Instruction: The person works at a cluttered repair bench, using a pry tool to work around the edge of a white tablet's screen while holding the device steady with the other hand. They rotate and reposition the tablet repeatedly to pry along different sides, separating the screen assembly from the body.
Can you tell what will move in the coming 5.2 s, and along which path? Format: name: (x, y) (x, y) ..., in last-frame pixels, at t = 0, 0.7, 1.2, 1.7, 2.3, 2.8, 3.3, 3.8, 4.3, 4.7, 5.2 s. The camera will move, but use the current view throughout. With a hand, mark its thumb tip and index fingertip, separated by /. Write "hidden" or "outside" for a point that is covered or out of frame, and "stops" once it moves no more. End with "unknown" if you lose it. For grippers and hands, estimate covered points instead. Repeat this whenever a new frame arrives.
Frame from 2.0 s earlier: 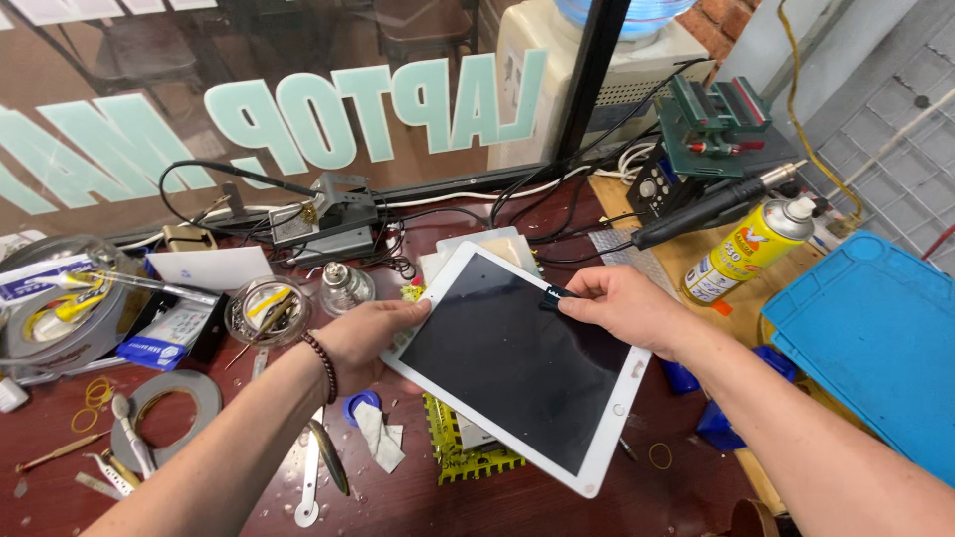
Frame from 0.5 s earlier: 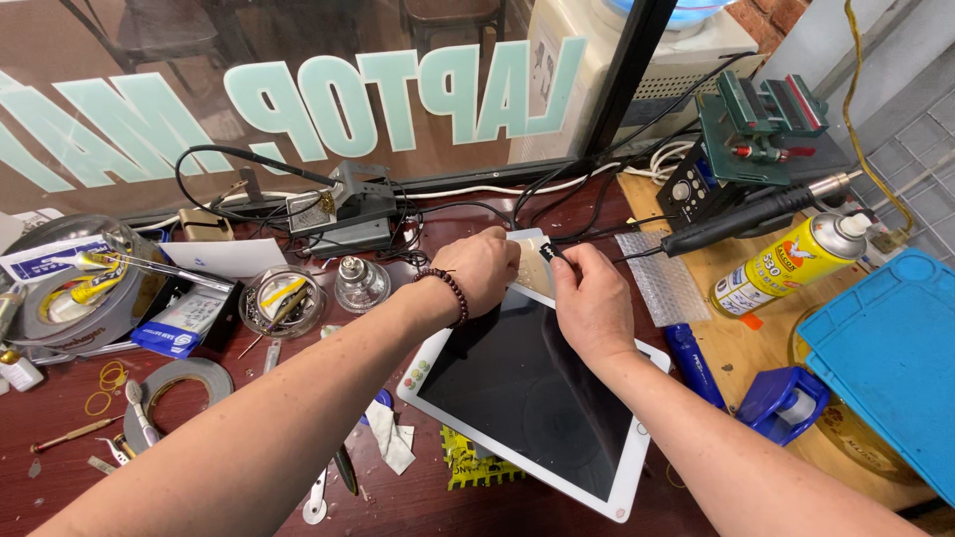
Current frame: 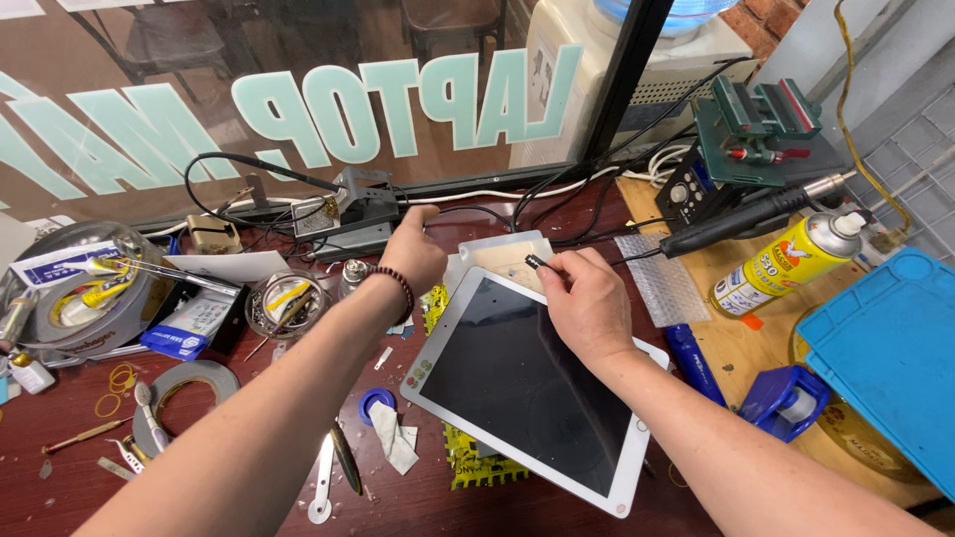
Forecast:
small dark pry tool: (536, 263) (504, 268) (509, 264) (508, 265) (500, 267) (488, 262) (483, 258) stops
left hand: (441, 248)/(442, 215) (473, 307)/(454, 279) (480, 312)/(448, 263) (485, 312)/(463, 263) stops
right hand: (541, 270)/(548, 271) (513, 273)/(522, 274) (517, 269)/(527, 269) (518, 271)/(526, 272) (509, 272)/(519, 274) (497, 267)/(507, 270) (490, 266)/(500, 269) (494, 268)/(501, 264) (490, 263)/(498, 260) stops

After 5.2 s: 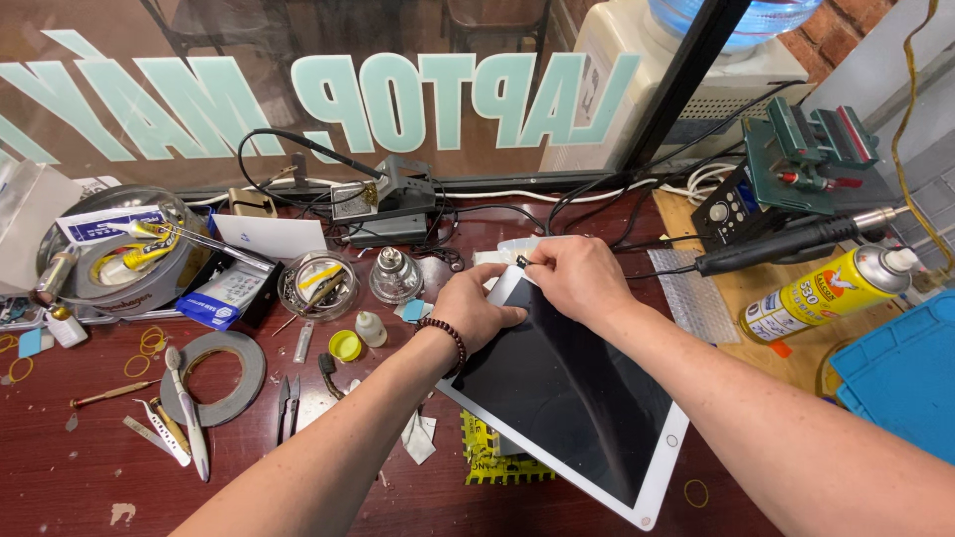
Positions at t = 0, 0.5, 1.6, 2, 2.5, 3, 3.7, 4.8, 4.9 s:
white tablet: (561, 392) (566, 393) (563, 395) (568, 399) (563, 399) (566, 401) (575, 410) (568, 407) (568, 406)
small dark pry tool: (522, 261) (532, 272) (581, 299) (641, 336) (618, 324) (656, 345) (714, 330) (705, 351) (703, 350)
left hand: (523, 320)/(507, 271) (522, 315)/(505, 272) (523, 317)/(510, 275) (524, 320)/(513, 281) (525, 323)/(510, 280) (527, 324)/(510, 282) (599, 330)/(598, 304) (659, 360)/(650, 353) (656, 358)/(647, 353)
right hand: (530, 267)/(538, 264) (544, 277)/(545, 273) (588, 304)/(591, 305) (655, 344)/(655, 342) (629, 332)/(630, 331) (669, 354)/(672, 353) (712, 336)/(709, 345) (703, 358)/(689, 366) (700, 357)/(688, 365)

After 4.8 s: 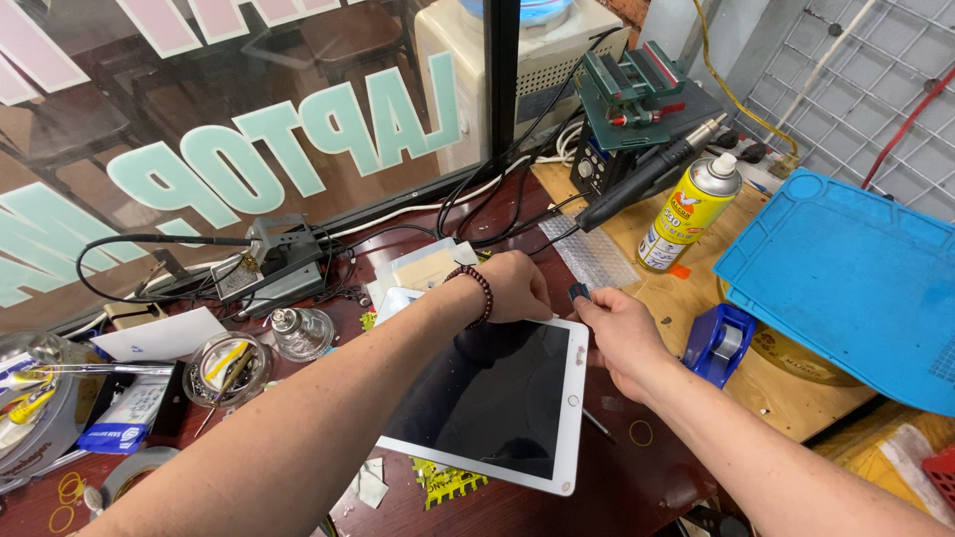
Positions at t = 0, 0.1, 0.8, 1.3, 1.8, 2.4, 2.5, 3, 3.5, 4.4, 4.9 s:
small dark pry tool: (579, 292) (577, 292) (579, 292) (584, 292) (582, 292) (581, 292) (580, 290) (578, 291) (571, 284) (560, 297) (551, 298)
left hand: (544, 314)/(537, 311) (544, 313)/(538, 311) (538, 313)/(535, 314) (540, 315)/(548, 309) (483, 249)/(477, 256) (461, 290)/(458, 292) (472, 281)/(465, 285) (483, 227)/(506, 216) (474, 281)/(505, 277) (434, 262)/(444, 255) (449, 297)/(445, 294)
right hand: (579, 298)/(571, 311) (576, 299)/(570, 309) (580, 300)/(575, 310) (584, 300)/(578, 308) (582, 299)/(578, 310) (582, 297)/(578, 309) (580, 298)/(577, 310) (578, 297)/(576, 310) (572, 290)/(569, 300) (562, 306)/(560, 314) (553, 307)/(554, 317)

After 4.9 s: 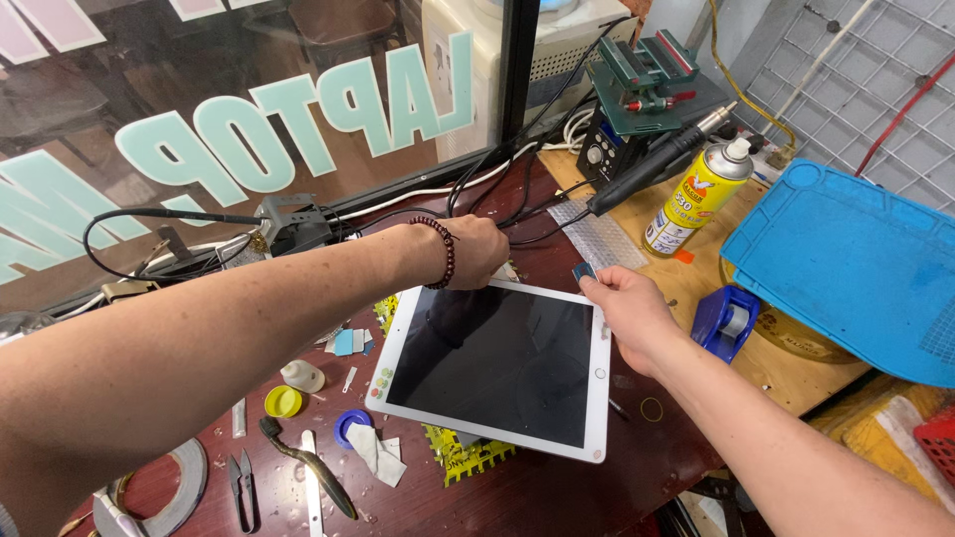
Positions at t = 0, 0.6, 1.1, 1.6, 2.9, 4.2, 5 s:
white tablet: (495, 362) (499, 362) (502, 358) (495, 351) stops
small dark pry tool: (582, 272) (590, 270) (572, 255) (454, 249) (453, 246) (432, 239) (428, 241)
left hand: (483, 270)/(477, 267) (491, 261)/(491, 260) (374, 229)/(366, 251) (351, 337)/(357, 326) (423, 287)/(403, 265) (437, 281)/(404, 250) (439, 286)/(408, 251)
right hand: (584, 281)/(584, 291) (588, 280)/(587, 289) (577, 262)/(585, 260) (461, 255)/(468, 249) (462, 253)/(471, 249) (438, 249)/(444, 247) (434, 249)/(442, 241)

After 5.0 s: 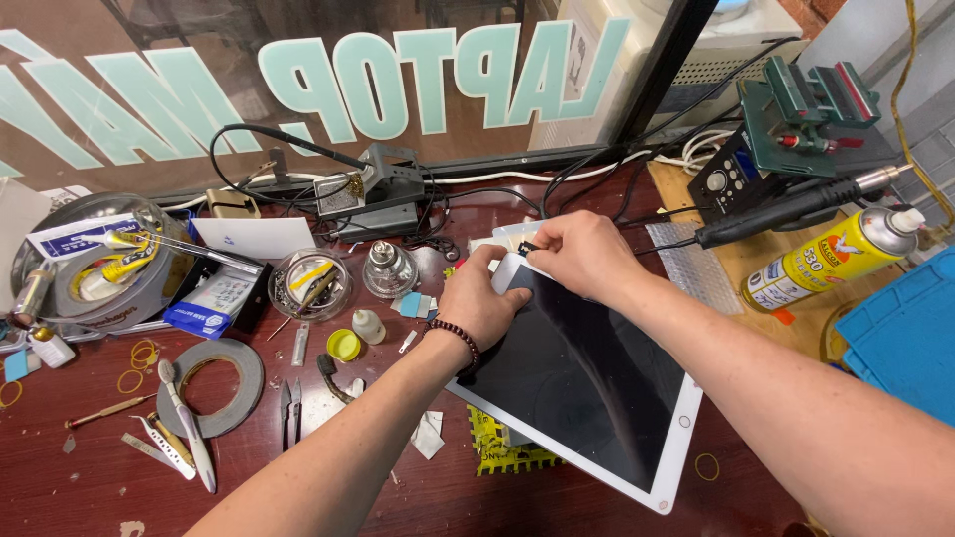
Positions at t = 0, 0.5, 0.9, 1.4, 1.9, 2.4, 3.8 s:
small dark pry tool: (527, 248) (576, 275) (617, 297) (629, 307) (630, 308) (629, 308) (686, 339)
right hand: (531, 258)/(541, 250) (585, 282)/(589, 279) (626, 304)/(627, 301) (641, 317)/(646, 313) (641, 318)/(645, 313) (642, 319)/(644, 315) (697, 347)/(700, 344)

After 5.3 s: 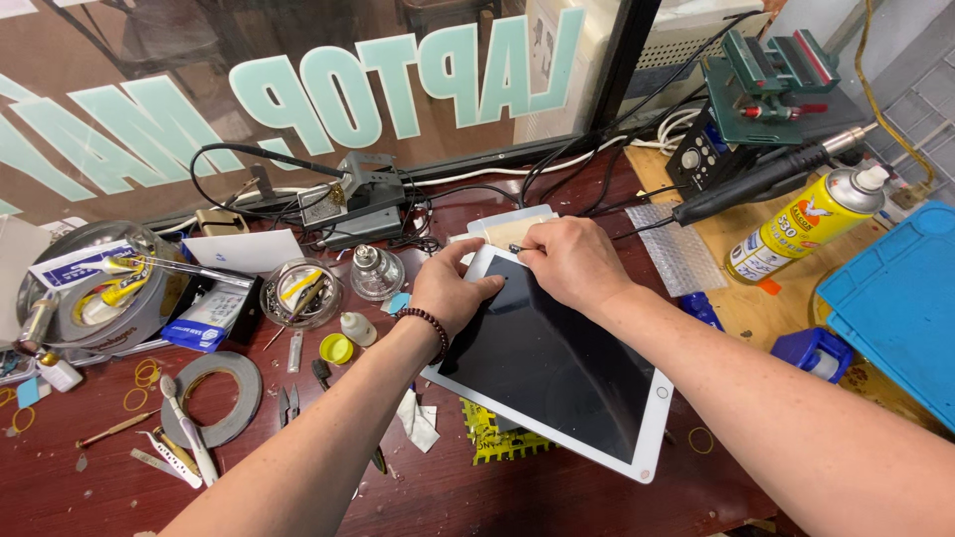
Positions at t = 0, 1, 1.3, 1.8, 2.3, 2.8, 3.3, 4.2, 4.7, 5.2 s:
white tablet: (548, 359) (551, 358) (550, 358) (552, 358) (555, 354) (555, 359) (554, 361) (558, 370) (558, 365) (520, 301)
small dark pry tool: (516, 249) (575, 270) (566, 266) (569, 265) (500, 237) (620, 289) (680, 271) (710, 313) (735, 321) (611, 177)
left hand: (501, 283)/(482, 242) (500, 281)/(482, 239) (497, 279)/(478, 240) (502, 281)/(482, 240) (500, 277)/(480, 237) (500, 283)/(481, 242) (497, 283)/(478, 242) (616, 224)/(600, 251) (497, 315)/(480, 332) (430, 313)/(453, 311)
right hand: (523, 254)/(528, 250) (586, 275)/(588, 275) (578, 273)/(582, 270) (578, 271)/(582, 269) (509, 242)/(516, 239) (630, 299)/(636, 294) (691, 281)/(697, 277) (701, 320)/(690, 324) (728, 326)/(710, 329) (605, 185)/(603, 194)

